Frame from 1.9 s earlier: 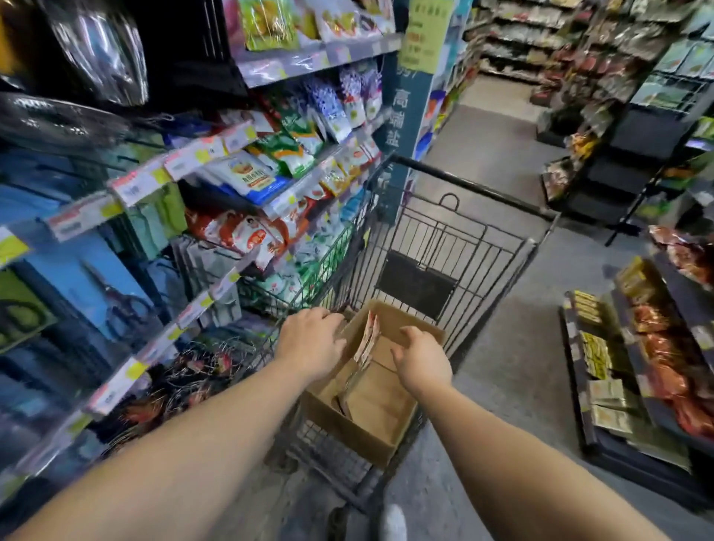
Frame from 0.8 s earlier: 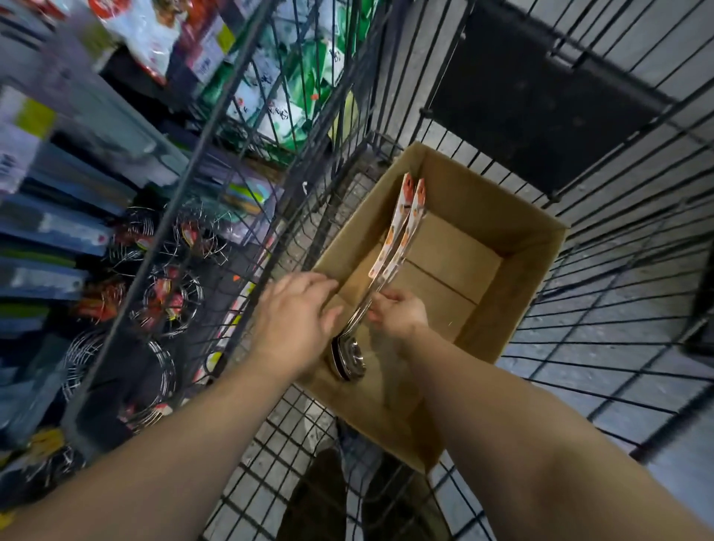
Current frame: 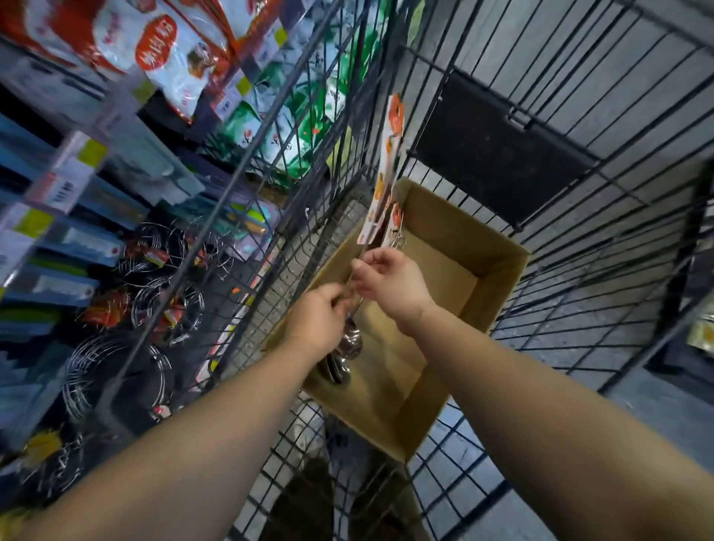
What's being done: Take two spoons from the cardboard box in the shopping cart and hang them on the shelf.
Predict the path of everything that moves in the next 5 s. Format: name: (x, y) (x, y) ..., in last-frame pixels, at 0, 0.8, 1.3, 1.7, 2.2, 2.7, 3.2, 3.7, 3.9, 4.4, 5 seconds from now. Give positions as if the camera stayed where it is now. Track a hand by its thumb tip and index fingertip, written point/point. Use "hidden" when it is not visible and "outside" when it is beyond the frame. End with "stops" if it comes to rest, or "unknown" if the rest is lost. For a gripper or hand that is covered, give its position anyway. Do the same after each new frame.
steel ladle with orange-print card: (373, 232) (331, 242) (325, 251) outside hidden hidden hidden hidden hidden hidden hidden
steel ladle with orange-print card: (371, 290) (378, 308) (448, 306) (318, 446) hidden hidden hidden hidden hidden hidden hidden
left hand: (348, 301)/(350, 294) (314, 308)/(320, 309) (299, 326)/(294, 346) outside unknown
right hand: (354, 261)/(359, 266) (357, 335)/(357, 333) (405, 339)/(410, 338) (289, 498)/(311, 450) unknown

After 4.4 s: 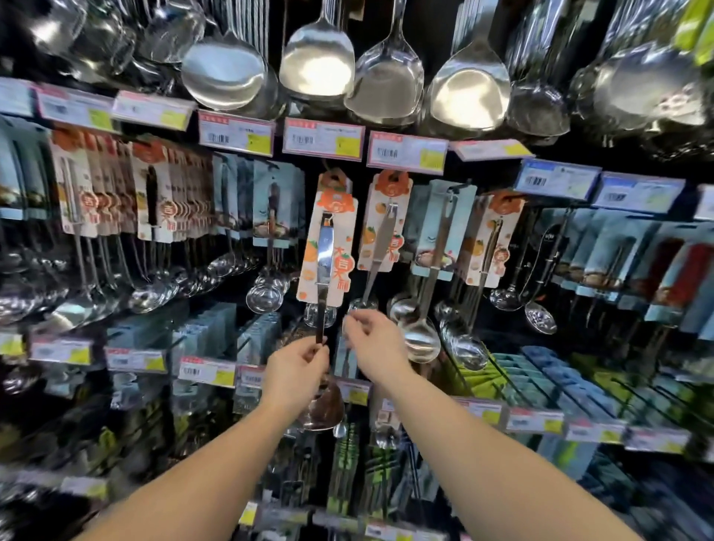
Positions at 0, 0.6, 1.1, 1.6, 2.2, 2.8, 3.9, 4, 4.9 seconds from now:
steel ladle with orange-print card: (322, 305) (377, 300) (375, 288) (383, 264) (383, 264) hidden hidden hidden hidden
left hand: (323, 347)/(329, 356) (333, 339)/(336, 328) (334, 316)/(328, 310) (329, 326)/(321, 317) (495, 393)/(486, 377) outside outside outside outside
right hand: (347, 315)/(352, 310) (362, 330)/(363, 326) (367, 313)/(367, 305) (383, 303)/(396, 300) (534, 403)/(532, 400) outside outside outside outside

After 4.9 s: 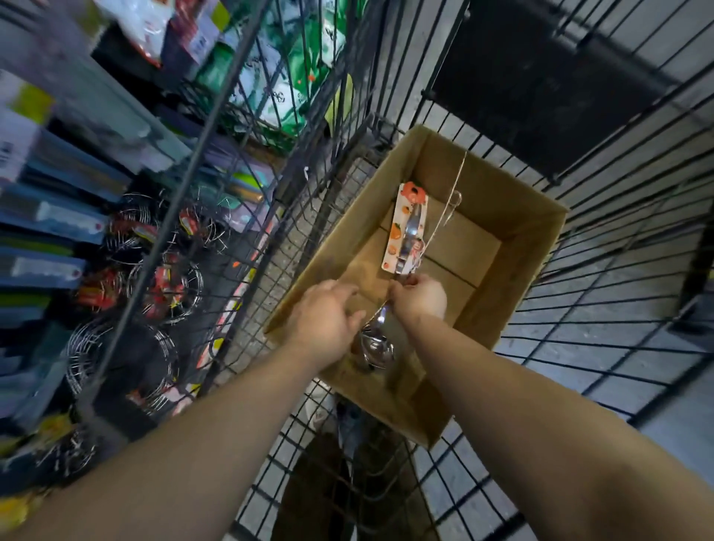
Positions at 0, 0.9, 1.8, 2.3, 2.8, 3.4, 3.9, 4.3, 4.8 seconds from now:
steel ladle with orange-print card: (417, 262) (363, 244) (325, 178) hidden hidden hidden hidden hidden hidden
steel ladle with orange-print card: (398, 276) (395, 278) (429, 290) hidden hidden hidden hidden hidden hidden
left hand: (363, 310)/(356, 284) (334, 289)/(343, 284) (302, 326)/(298, 329) unknown
right hand: (393, 282)/(396, 281) (380, 301)/(385, 295) (402, 368)/(405, 325) unknown

